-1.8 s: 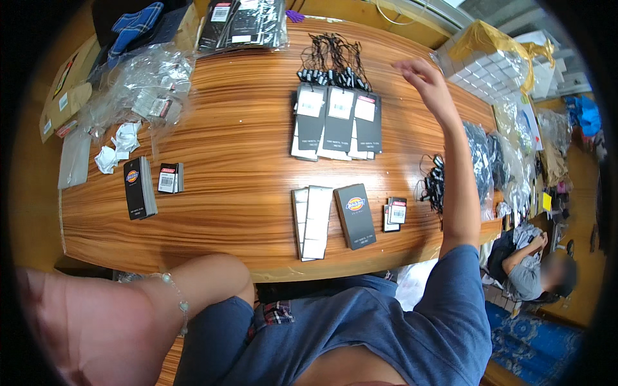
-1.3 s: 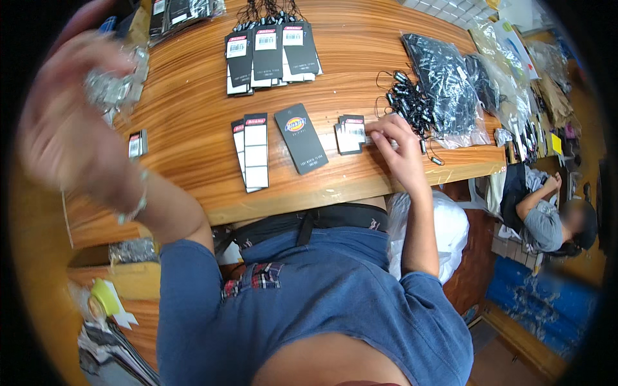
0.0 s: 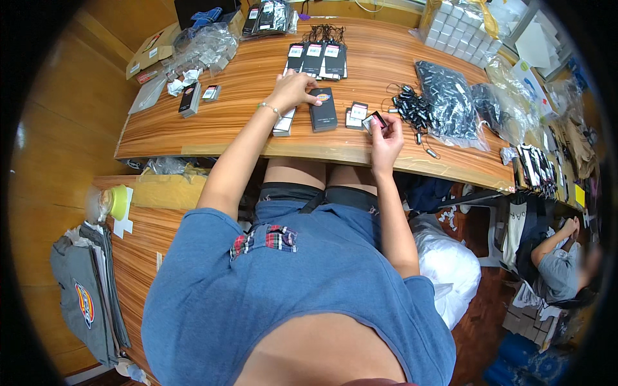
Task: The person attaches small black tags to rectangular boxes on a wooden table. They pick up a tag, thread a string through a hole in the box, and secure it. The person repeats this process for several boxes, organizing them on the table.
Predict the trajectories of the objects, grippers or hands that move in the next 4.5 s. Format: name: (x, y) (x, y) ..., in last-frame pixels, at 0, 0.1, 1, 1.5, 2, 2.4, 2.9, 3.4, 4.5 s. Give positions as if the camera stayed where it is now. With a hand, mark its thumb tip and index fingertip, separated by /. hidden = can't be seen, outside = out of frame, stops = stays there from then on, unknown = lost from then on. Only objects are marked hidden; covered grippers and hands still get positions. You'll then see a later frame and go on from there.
black Dickies hang tag: (323, 106) (323, 106) (318, 86) (339, 98) (344, 80) (305, 35) (300, 31) (362, 48) (317, 14)
small barcode tag: (374, 122) (374, 121) (371, 120) (366, 117) (355, 77) (313, 28) (306, 28) (366, 46) (321, 15)
black string with plastic seal: hidden hidden hidden hidden hidden hidden (428, 151) (449, 98) (354, 14)
left hand: (319, 105)/(315, 88) (317, 104)/(314, 87) (311, 75)/(312, 74) (338, 88)/(331, 88) (349, 69)/(346, 65) (307, 30)/(312, 13) (297, 27)/(306, 10) (357, 43)/(372, 30) (316, 17)/(319, 4)
right hand: (375, 120)/(379, 117) (374, 120)/(379, 116) (371, 118)/(376, 115) (368, 115)/(373, 109) (359, 75)/(365, 71) (394, 78)/(394, 75) (437, 149)/(442, 152) (463, 84)/(463, 83) (352, 7)/(352, 8)

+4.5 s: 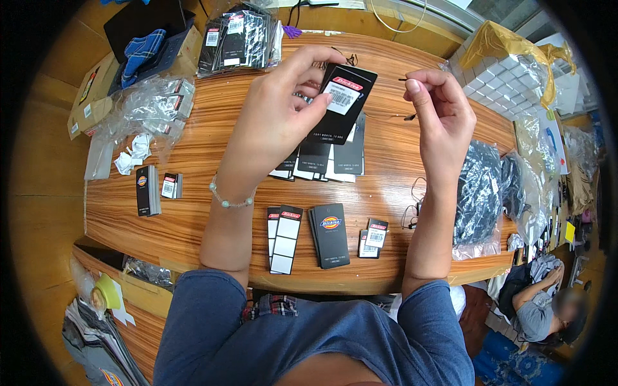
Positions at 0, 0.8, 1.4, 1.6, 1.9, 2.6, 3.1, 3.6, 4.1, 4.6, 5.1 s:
black Dickies hang tag: (340, 104) (356, 114) (358, 106) (362, 96) (362, 97) (372, 97) (368, 88) (367, 88) (402, 138) (429, 188) (392, 187)
small barcode tag: (342, 94) (362, 99) (358, 96) (362, 95) (363, 94) (365, 91) (367, 88) hidden hidden hidden hidden
black string with plastic seal: (408, 101) (397, 119) (378, 128) (371, 131) (374, 127) (370, 128) (366, 129) (366, 106) (396, 118) (450, 161) (425, 142)
left hand: (333, 97)/(339, 62) (356, 108)/(359, 74) (351, 103)/(360, 71) (354, 108)/(365, 75) (355, 110)/(368, 80) (359, 111)/(375, 84) (360, 102)/(370, 72) (342, 89)/(362, 76) (349, 114)/(377, 116) (331, 189)/(328, 142) (283, 236)/(280, 197)
right hand: (407, 81)/(406, 81) (380, 88)/(388, 89) (379, 86)/(384, 90) (379, 87)/(384, 93) (378, 86)/(377, 96) (389, 84)/(381, 95) (386, 87)/(382, 78) (388, 90)/(375, 82) (408, 96)/(398, 99) (502, 89)/(487, 75) (463, 86)/(445, 66)

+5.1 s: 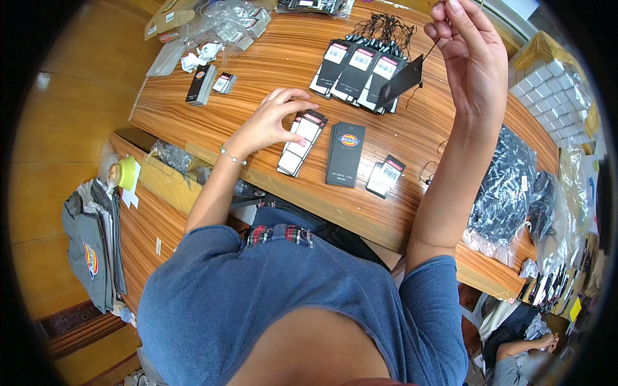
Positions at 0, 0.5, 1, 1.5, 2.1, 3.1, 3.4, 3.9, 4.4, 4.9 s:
black Dickies hang tag: (401, 82) (399, 76) (400, 67) (387, 65) (400, 53) (405, 64) (403, 60) (412, 41) (395, 20) (399, 25)
black string with plastic seal: (432, 48) (416, 49) (420, 50) (412, 43) (428, 30) (434, 19) (433, 22) (448, 19) (446, 26) (437, 26)
long tag with white panels: (301, 143) (352, 43) (380, 29) (387, 16) (371, 42) (427, 49) (425, 43) (420, 31) (388, 47) (415, 21)
left hand: (303, 144)/(313, 107) (358, 29)/(356, 13) (403, 25)/(403, 7) (398, 24)/(406, 15) (400, 32)/(408, 26) (422, 73)/(419, 36) (427, 76)/(425, 31) (420, 54)/(418, 31) (393, 16)/(397, 14) (408, 47)/(398, 11)
right hand: (456, 2)/outside (417, 13)/(413, 2) (418, 19)/(429, 16) (417, 20)/(422, 8) (477, 19)/(469, 17) (489, 23)/(475, 13) (485, 20)/(472, 12) (511, 33)/(496, 19) (506, 33)/(496, 26) (503, 31)/(493, 24)

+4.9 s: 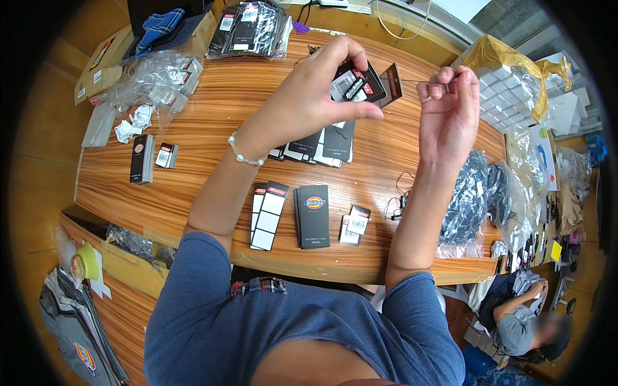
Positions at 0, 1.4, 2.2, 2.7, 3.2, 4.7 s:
black Dickies hang tag: (365, 85) (348, 123) (354, 130) (350, 147) (340, 122) (339, 129)
small barcode tag: (350, 87) (350, 114) (355, 122) (349, 144) (344, 118) (340, 112)
black string with plastic seal: (406, 82) (367, 78) (370, 84) (367, 95) (383, 76) (359, 74)
long tag with white panels: (388, 87) (343, 129) (349, 136) (364, 155) hidden (335, 157)
left hand: (375, 110)/(364, 68) (360, 79)/(361, 57) (365, 88)/(367, 67) (367, 107)/(372, 88) (367, 76)/(364, 42) (338, 111)/(337, 96)
right hand: (472, 78)/(461, 71) (394, 78)/(400, 70) (387, 81)/(398, 70) (380, 100)/(386, 81) (397, 71)/(380, 72) (366, 48)/(359, 47)

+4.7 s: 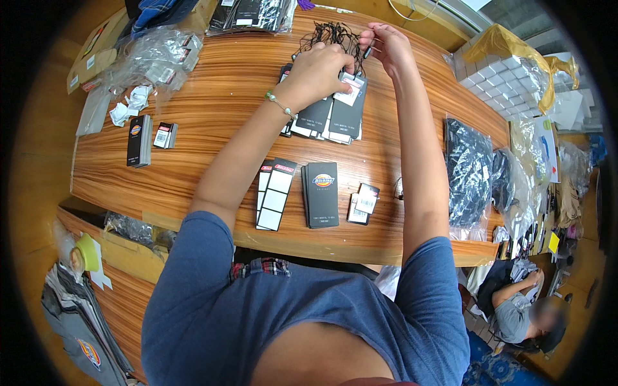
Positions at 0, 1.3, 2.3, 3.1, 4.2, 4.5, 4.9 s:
black Dickies hang tag: (323, 194) (323, 194) (323, 194) (374, 110) (381, 117) (388, 119) (395, 129)
small barcode tag: (367, 199) (366, 210) (371, 227) (399, 119) (404, 122) (416, 133) (424, 148)
black string with plastic seal: hidden hidden hidden (425, 232) (479, 137) (513, 154) (525, 162)
left hand: (346, 88)/(345, 73) (317, 189)/(313, 149) (321, 187)/(316, 156) (343, 75)/(342, 34) (382, 99)/(386, 93) (383, 105)/(389, 101) (388, 114)/(395, 113)
right hand: (375, 27)/(367, 26) (366, 202)/(377, 184) (373, 208)/(377, 196) (436, 229)/(437, 227) (491, 136)/(489, 120) (531, 151)/(535, 138) (559, 155)/(561, 145)

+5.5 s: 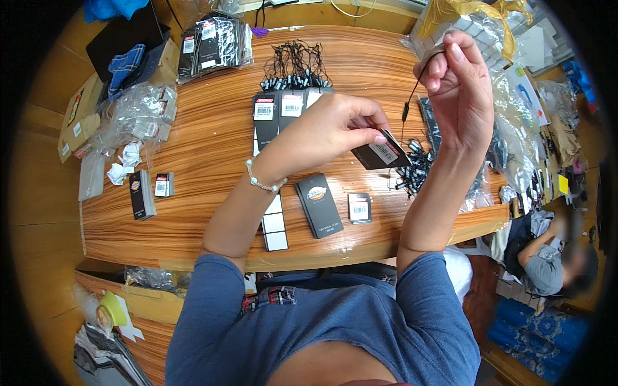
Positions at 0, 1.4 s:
black Dickies hang tag: (380, 152) (320, 64)
small barcode tag: (385, 151) (322, 60)
black string with plastic seal: (408, 104) (332, 72)
left hand: (382, 144)/(382, 139) (314, 59)/(311, 43)
right hand: (458, 50)/(445, 37) (332, 71)/(340, 75)

